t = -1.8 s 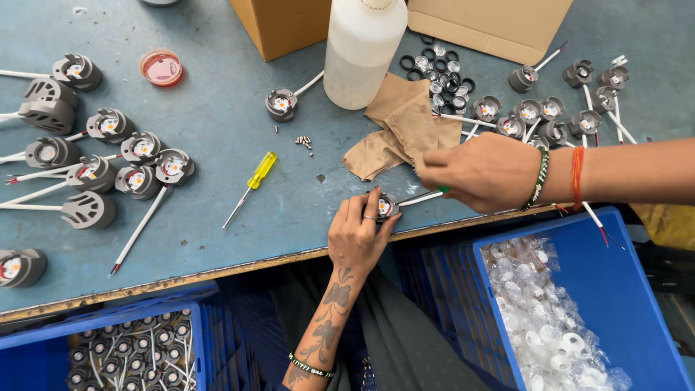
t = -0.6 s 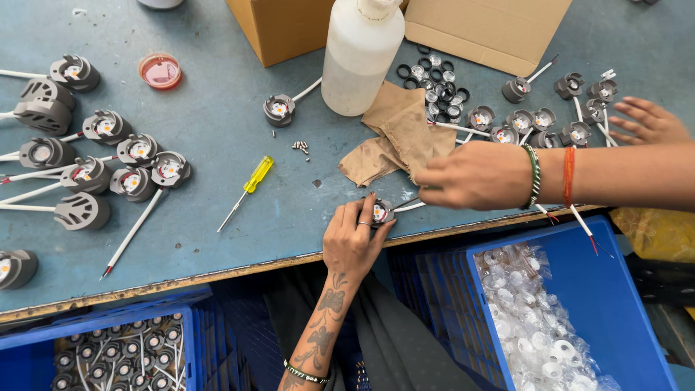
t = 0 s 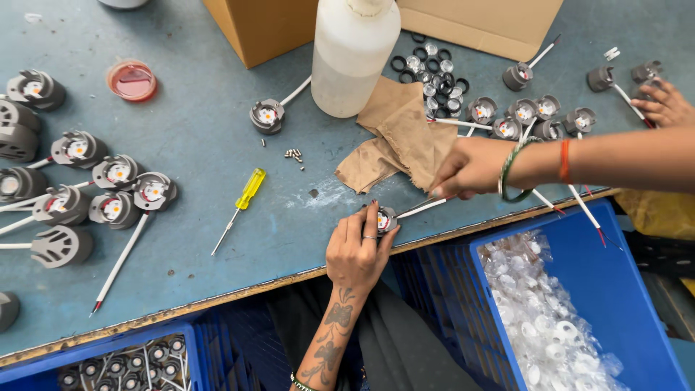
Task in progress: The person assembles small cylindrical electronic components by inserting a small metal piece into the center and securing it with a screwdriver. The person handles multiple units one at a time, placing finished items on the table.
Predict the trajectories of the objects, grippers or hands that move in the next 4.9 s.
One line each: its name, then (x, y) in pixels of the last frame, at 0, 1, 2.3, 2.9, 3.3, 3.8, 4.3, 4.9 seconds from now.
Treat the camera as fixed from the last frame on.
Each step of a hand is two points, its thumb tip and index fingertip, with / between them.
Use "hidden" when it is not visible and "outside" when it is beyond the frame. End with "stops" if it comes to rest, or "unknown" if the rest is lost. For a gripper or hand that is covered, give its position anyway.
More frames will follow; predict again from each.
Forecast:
grey cylindrical LED housing with white cable: (383, 220) (359, 240) (295, 337) (321, 368) (297, 361) (309, 371) (317, 359) (332, 369)
green-handled screwdriver: (437, 195) (433, 234) (384, 319) (394, 340) (390, 326) (398, 336) (410, 329) (416, 335)
left hand: (391, 224)/(372, 200) (375, 254)/(356, 224) (266, 313)/(300, 321) (296, 343)/(330, 353) (261, 344)/(299, 344) (277, 352)/(316, 356) (285, 340)/(319, 343) (302, 347)/(338, 353)
right hand: (436, 197)/(430, 194) (461, 240)/(419, 226) (389, 341)/(376, 320) (416, 355)/(383, 330) (401, 350)/(384, 325) (420, 341)/(383, 332) (418, 347)/(407, 328) (424, 343)/(409, 332)

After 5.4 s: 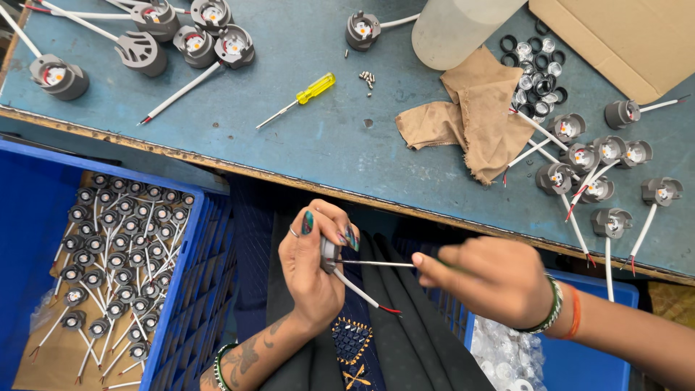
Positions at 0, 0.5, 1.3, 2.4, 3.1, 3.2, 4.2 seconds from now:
grey cylindrical LED housing with white cable: (329, 254) (334, 261) (388, 114) (368, 115) (378, 120) (373, 118) (372, 119)
green-handled screwdriver: (421, 266) (415, 277) (442, 161) (417, 153) (435, 167) (433, 161) (438, 159)
left hand: (309, 223)/(335, 242) (315, 236)/(339, 256) (383, 85)/(393, 107) (356, 85)/(368, 105) (366, 90)/(379, 105) (362, 88)/(377, 105) (360, 89)/(374, 107)
right hand: (427, 282)/(421, 260) (426, 299)/(401, 269) (442, 171)/(444, 146) (435, 175)/(415, 142) (427, 175)/(431, 159) (431, 176)/(431, 152) (436, 172)/(436, 152)

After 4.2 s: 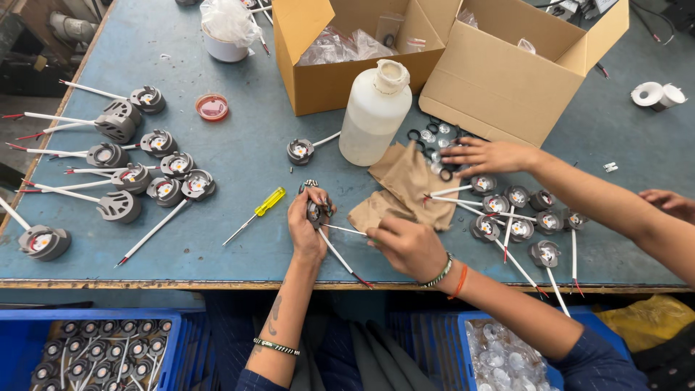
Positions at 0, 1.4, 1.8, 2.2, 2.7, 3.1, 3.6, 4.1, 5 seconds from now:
grey cylindrical LED housing with white cable: (316, 213) (316, 221) (304, 240) (298, 268) (290, 266) (299, 279) (288, 255) (287, 256) (349, 258)
green-handled screwdriver: (371, 235) (371, 234) (363, 254) (372, 281) (376, 274) (380, 291) (402, 274) (351, 269) (380, 257)
left hand: (302, 192)/(315, 203) (304, 192)/(315, 214) (286, 211)/(299, 232) (274, 235)/(293, 262) (264, 231)/(282, 259) (274, 245)/(300, 275) (253, 219)/(273, 251) (246, 223)/(270, 252) (342, 229)/(364, 226)
right hand: (373, 245)/(369, 230) (375, 239)/(362, 232) (370, 268)/(357, 254) (385, 302)/(359, 278) (381, 289)/(365, 271) (393, 297)/(366, 283) (405, 264)/(391, 280) (347, 282)/(343, 286) (367, 273)/(365, 257)

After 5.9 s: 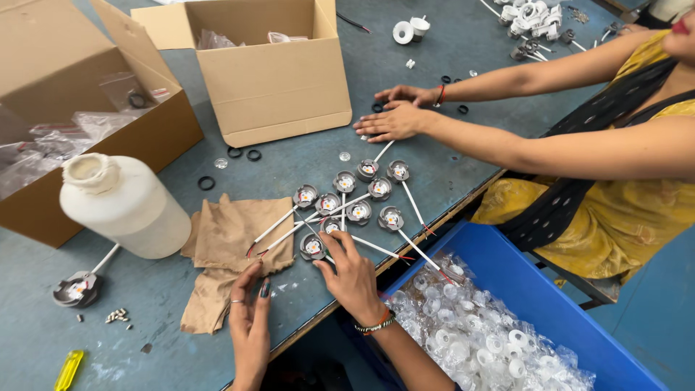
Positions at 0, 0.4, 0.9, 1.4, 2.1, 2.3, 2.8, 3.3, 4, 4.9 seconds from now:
green-handled screwdriver: (329, 254) (308, 275) (257, 272) (254, 275) (249, 276) (250, 278) (253, 286) (252, 283) stops
left hand: (264, 289)/(256, 265) (273, 300)/(266, 277) (265, 300)/(251, 281) (265, 298)/(260, 285) (267, 301)/(268, 286) (269, 300)/(269, 287) (267, 300)/(267, 285) (260, 296)/(258, 281) (254, 293)/(255, 279) (254, 295)/(258, 286)
right hand: (313, 262)/(319, 234) (311, 284)/(308, 260) (275, 303)/(270, 283) (274, 303)/(272, 290) stops

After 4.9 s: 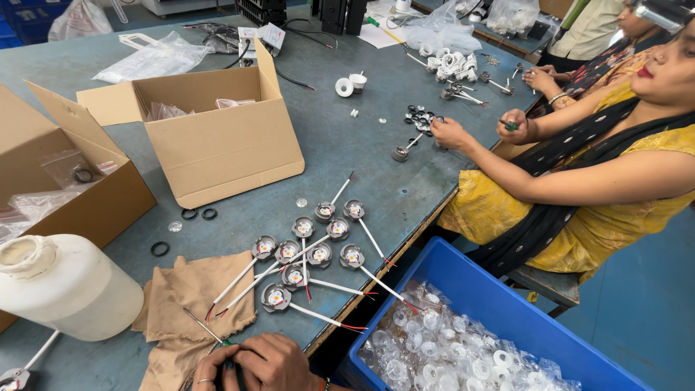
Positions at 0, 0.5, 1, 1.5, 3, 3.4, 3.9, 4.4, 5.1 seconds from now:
green-handled screwdriver: (221, 342) (220, 342) (205, 352) (208, 354) (195, 363) (198, 370) (197, 366) (203, 361) (219, 345)
left hand: (226, 360)/(230, 349) (234, 358)/(239, 347) (227, 369)/(230, 351) (231, 369)/(234, 348) (210, 367)/(206, 346) outside/(188, 374) outside outside outside
right hand: (245, 367)/(240, 356) (244, 363)/(240, 355) (223, 379)/(228, 364) (221, 377)/(228, 361) (208, 382)/(205, 355) (211, 387)/(208, 360) (202, 384)/(196, 360) (206, 380)/(200, 353) (223, 361)/(215, 340)

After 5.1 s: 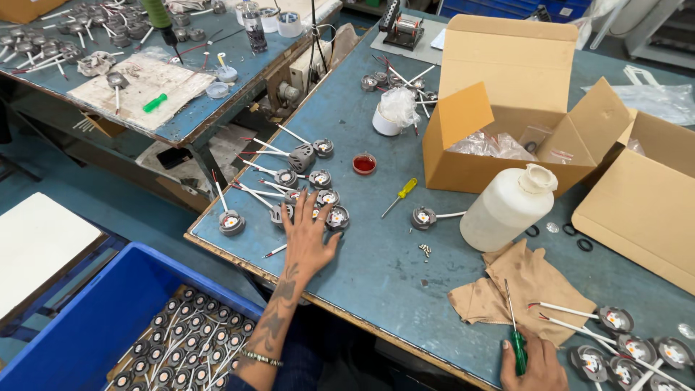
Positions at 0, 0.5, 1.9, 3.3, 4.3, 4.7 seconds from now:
grey cylindrical LED housing with white cable: (337, 218) (348, 220) (391, 289) (391, 288) (395, 287) (397, 288)
left hand: (337, 236)/(330, 204) (350, 233)/(349, 207) (394, 304)/(393, 273) (394, 300)/(393, 272) stops
right hand: (508, 345)/(519, 328) (510, 341)/(521, 324) (416, 309)/(418, 295) (407, 304)/(408, 295) (421, 314)/(421, 305) (474, 278)/(472, 270)

